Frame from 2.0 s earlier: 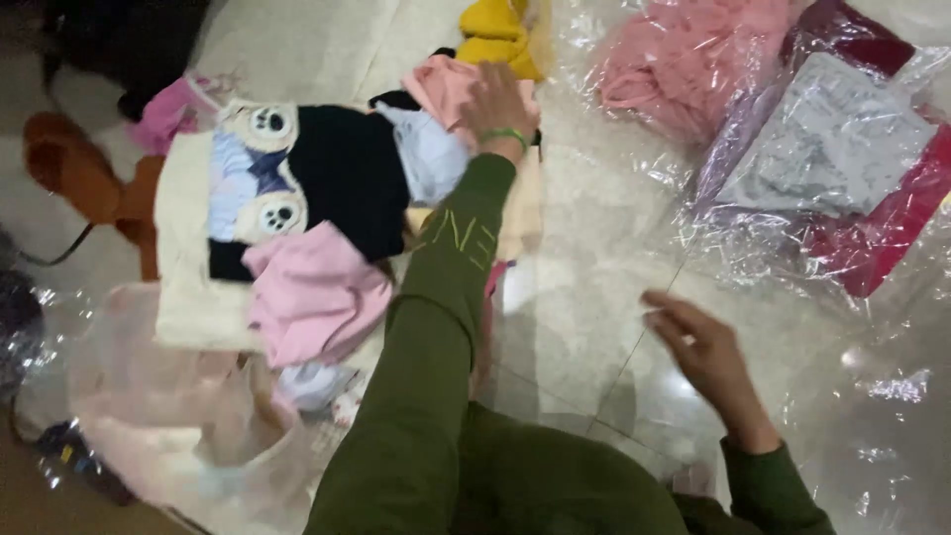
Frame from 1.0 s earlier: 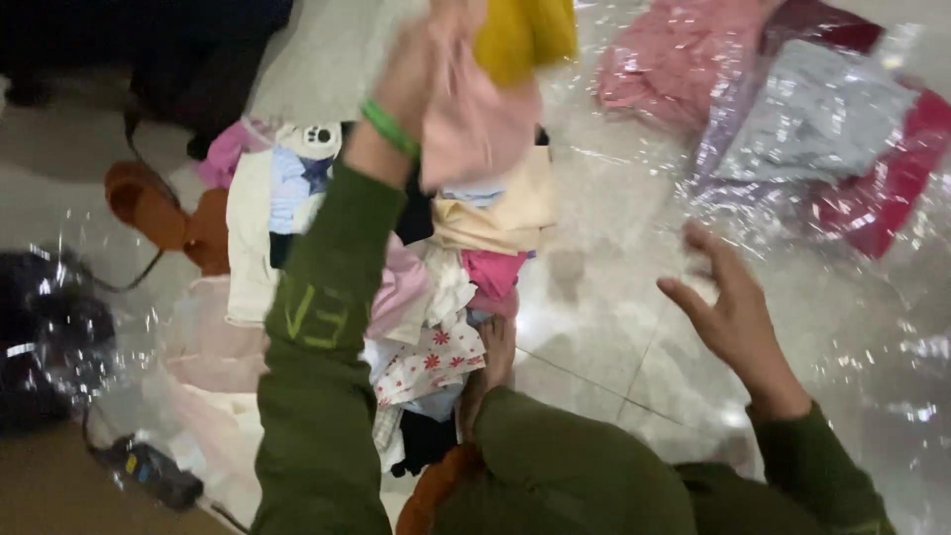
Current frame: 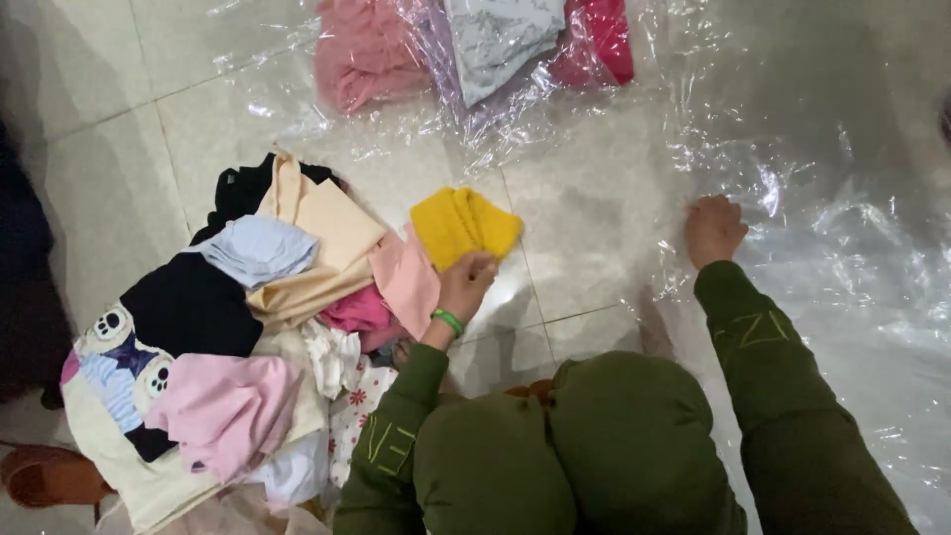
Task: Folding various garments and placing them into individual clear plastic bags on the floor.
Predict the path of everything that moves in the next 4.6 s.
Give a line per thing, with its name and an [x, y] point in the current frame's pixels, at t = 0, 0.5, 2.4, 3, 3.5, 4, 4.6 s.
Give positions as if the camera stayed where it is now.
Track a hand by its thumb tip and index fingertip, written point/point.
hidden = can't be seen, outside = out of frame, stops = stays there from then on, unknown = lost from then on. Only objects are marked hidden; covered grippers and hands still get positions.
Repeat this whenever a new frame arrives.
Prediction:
clear plastic bag: [743, 186] [752, 192] [762, 152] [669, 134] [499, 162] [476, 179] [458, 180]
left hand: [494, 268]/[491, 257] [497, 273]/[498, 263] [496, 262]/[498, 254] [416, 147]/[431, 152] [456, 187]/[471, 183] [459, 205]/[473, 203] [493, 240]/[501, 209]
right hand: [693, 201]/[693, 212] [708, 229]/[712, 236] [741, 202]/[744, 203] [611, 209]/[608, 209] [487, 219]/[510, 162] [485, 213]/[498, 176] [467, 231]/[477, 182]

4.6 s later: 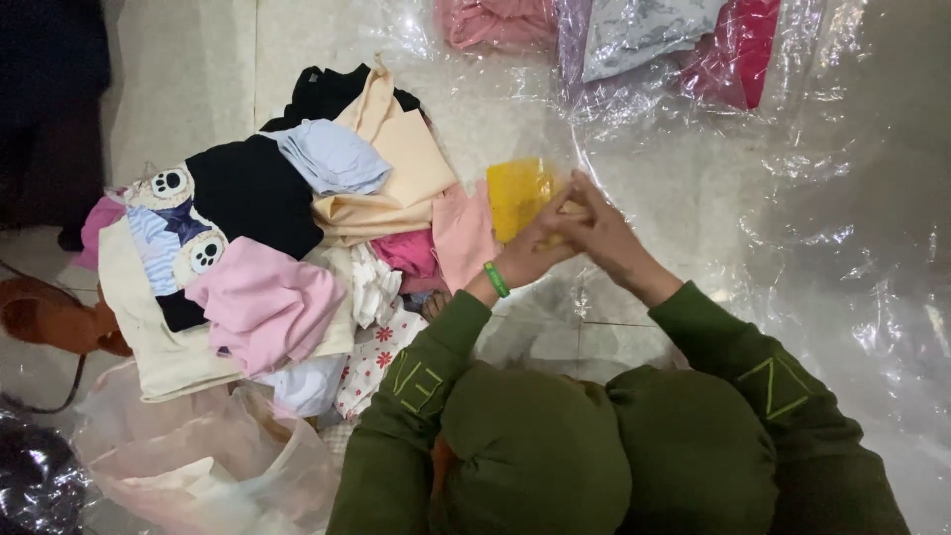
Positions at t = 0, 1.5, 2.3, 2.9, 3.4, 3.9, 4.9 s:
yellow knit garment: [522, 196] [712, 225] [627, 213] [594, 146] [588, 158] [608, 162] [655, 165]
clear plastic bag: [557, 166] [549, 118] [633, 175] [616, 187] [598, 188] [626, 158] [674, 159]
left hand: [575, 237]/[590, 207] [566, 155]/[549, 164] [666, 262]/[690, 243] [541, 237]/[539, 230] [526, 236]/[524, 229] [482, 184]/[496, 148] [556, 120]/[567, 121]
right hand: [555, 221]/[573, 174] [719, 246]/[724, 214] [648, 221]/[651, 198] [683, 270]/[677, 281] [693, 195]/[676, 194] [787, 148]/[779, 155] [849, 156]/[835, 162]

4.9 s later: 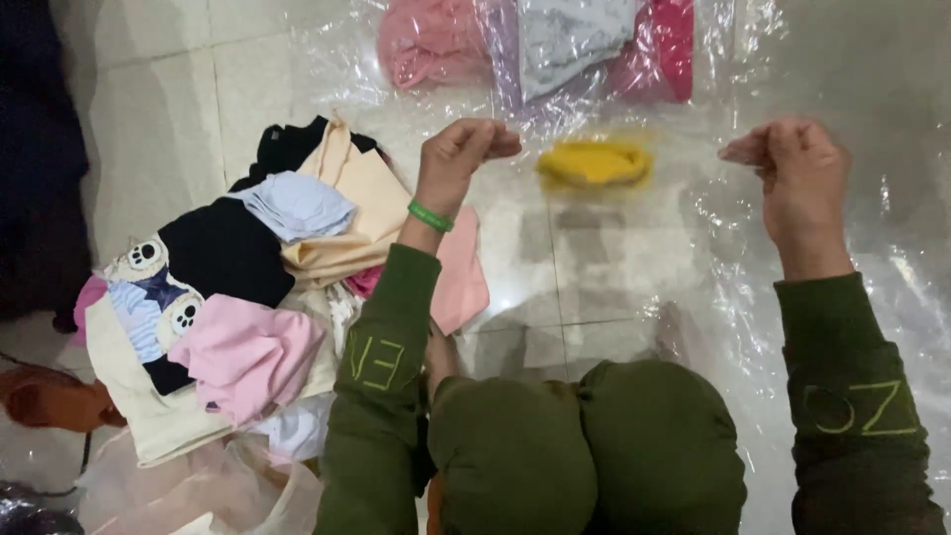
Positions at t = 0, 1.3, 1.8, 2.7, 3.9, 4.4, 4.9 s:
yellow knit garment: [594, 163] [576, 218] [581, 229] hidden hidden hidden hidden
small salmon pink shirt: [459, 270] [459, 270] [459, 270] [459, 270] [421, 247] [551, 205] [550, 202]
clear plastic bag: [606, 158] [576, 228] [573, 237] hidden hidden hidden hidden
left hand: [488, 135]/[500, 134] [547, 244]/[527, 205] [533, 253]/[508, 216] [501, 281]/[504, 262] [461, 297]/[453, 259] [475, 221]/[478, 215] [494, 247]/[498, 213]
right hand: [775, 130]/[763, 137] [597, 226]/[616, 189] [616, 225]/[633, 208] unknown

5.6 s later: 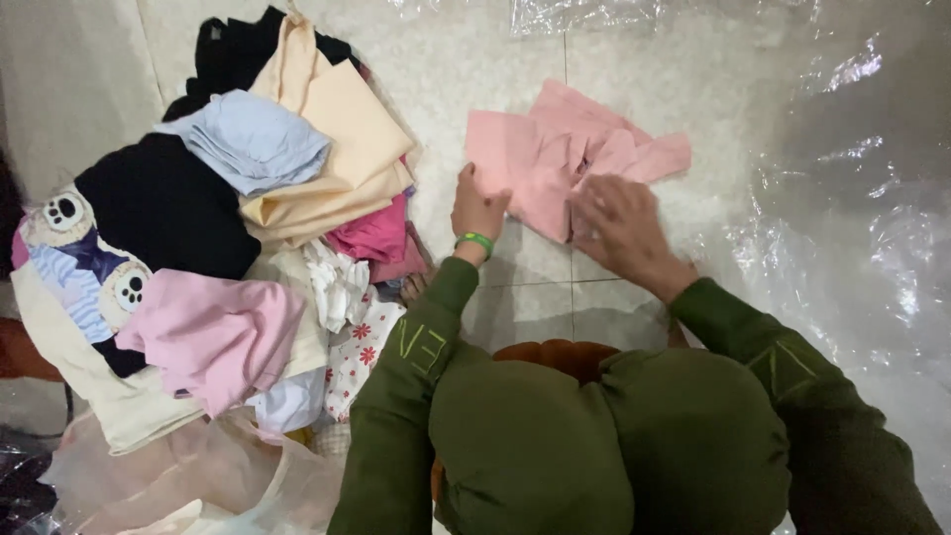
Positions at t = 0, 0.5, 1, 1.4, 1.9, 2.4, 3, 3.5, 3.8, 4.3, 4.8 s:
small salmon pink shirt: [568, 156] [581, 106] [571, 152] [579, 167] [578, 167] [588, 164] stops
clear plastic bag: hidden hidden hidden hidden hidden [821, 135] [823, 139] [844, 145] [711, 126] [611, 103] [628, 112]
left hand: [505, 191]/[471, 164] [446, 133]/[424, 99] [470, 209]/[432, 195] [477, 223]/[462, 209] [527, 206]/[503, 187] [582, 260]/[571, 200] [555, 265]/[562, 224] [558, 251]/[559, 218] [541, 151]/[544, 133] [508, 159]/[509, 159] [554, 156]/[545, 156]
right hand: [571, 225]/[572, 194] [713, 88]/[701, 113] [653, 228]/[674, 188] [670, 206]/[697, 169] [610, 200]/[631, 166] [761, 152]/[789, 143] [812, 153]/[800, 159] [780, 172]/[784, 182] [652, 212]/[663, 217] [627, 178]/[625, 180] [569, 164]/[569, 153]

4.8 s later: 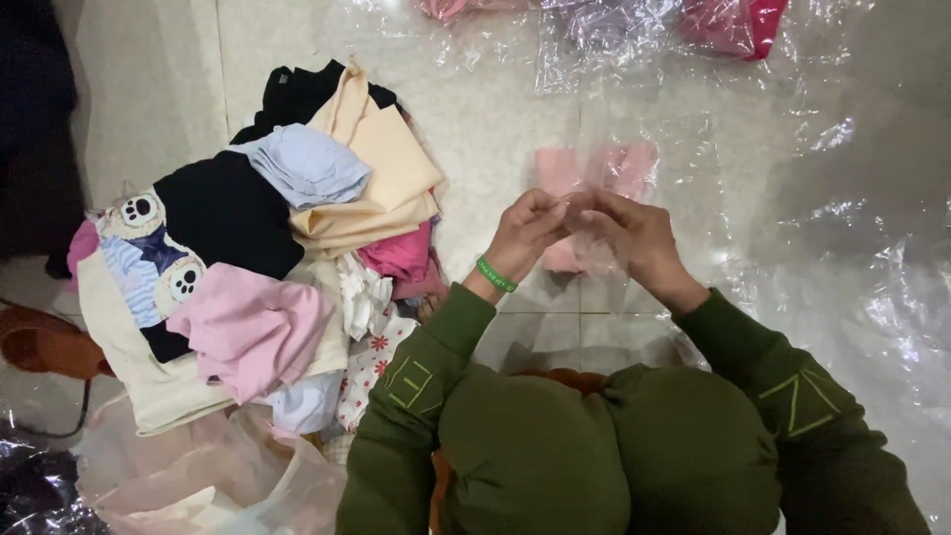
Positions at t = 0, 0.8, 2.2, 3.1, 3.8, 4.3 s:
small salmon pink shirt: [594, 190] [594, 190] [628, 211] [612, 189] [567, 139] [570, 143]
clear plastic bag: [632, 171] [607, 165] [420, 152] [552, 171] [584, 173] [608, 189]
left hand: [565, 204]/[557, 204] [561, 202]/[560, 176] [537, 176]/[531, 163] [618, 248]/[633, 227] [639, 315]/[658, 283] [533, 271]/[527, 269]
right hand: [578, 212]/[578, 202] [591, 202]/[575, 175] [635, 223]/[654, 215] [628, 221]/[623, 191] [587, 252]/[571, 227] [734, 236]/[729, 230]

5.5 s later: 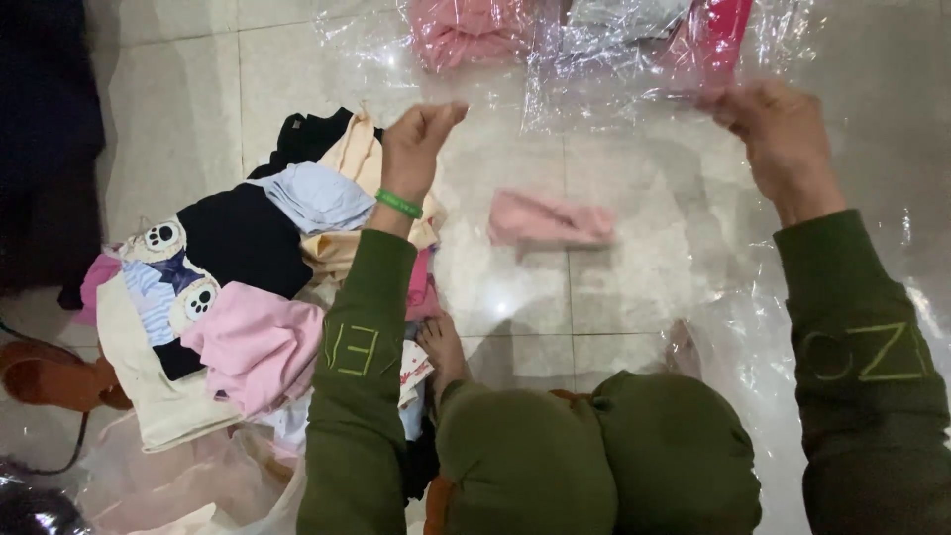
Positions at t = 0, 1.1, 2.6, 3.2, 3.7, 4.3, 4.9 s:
small salmon pink shirt: [551, 221] [555, 201] [582, 202] [584, 212] [558, 150] [351, 80] [351, 80]
clear plastic bag: [565, 186] [555, 215] [583, 212] [584, 220] [564, 168] [352, 91] [352, 91]
light pink garment: [256, 343] [256, 343] [256, 343] [256, 343] [256, 343] [256, 343] [255, 323]
left hand: [448, 118]/[454, 114] [547, 257]/[542, 228] [546, 256]/[552, 222] [542, 253]/[549, 233] [487, 278]/[490, 267] [473, 287]/[478, 270] [242, 291]/[241, 301]
right hand: [724, 97]/[713, 104] [569, 254]/[558, 231] [657, 213]/[662, 190] [645, 217]/[655, 213] [585, 133]/[570, 105] [443, 249]/[445, 243] [470, 271]/[463, 263]

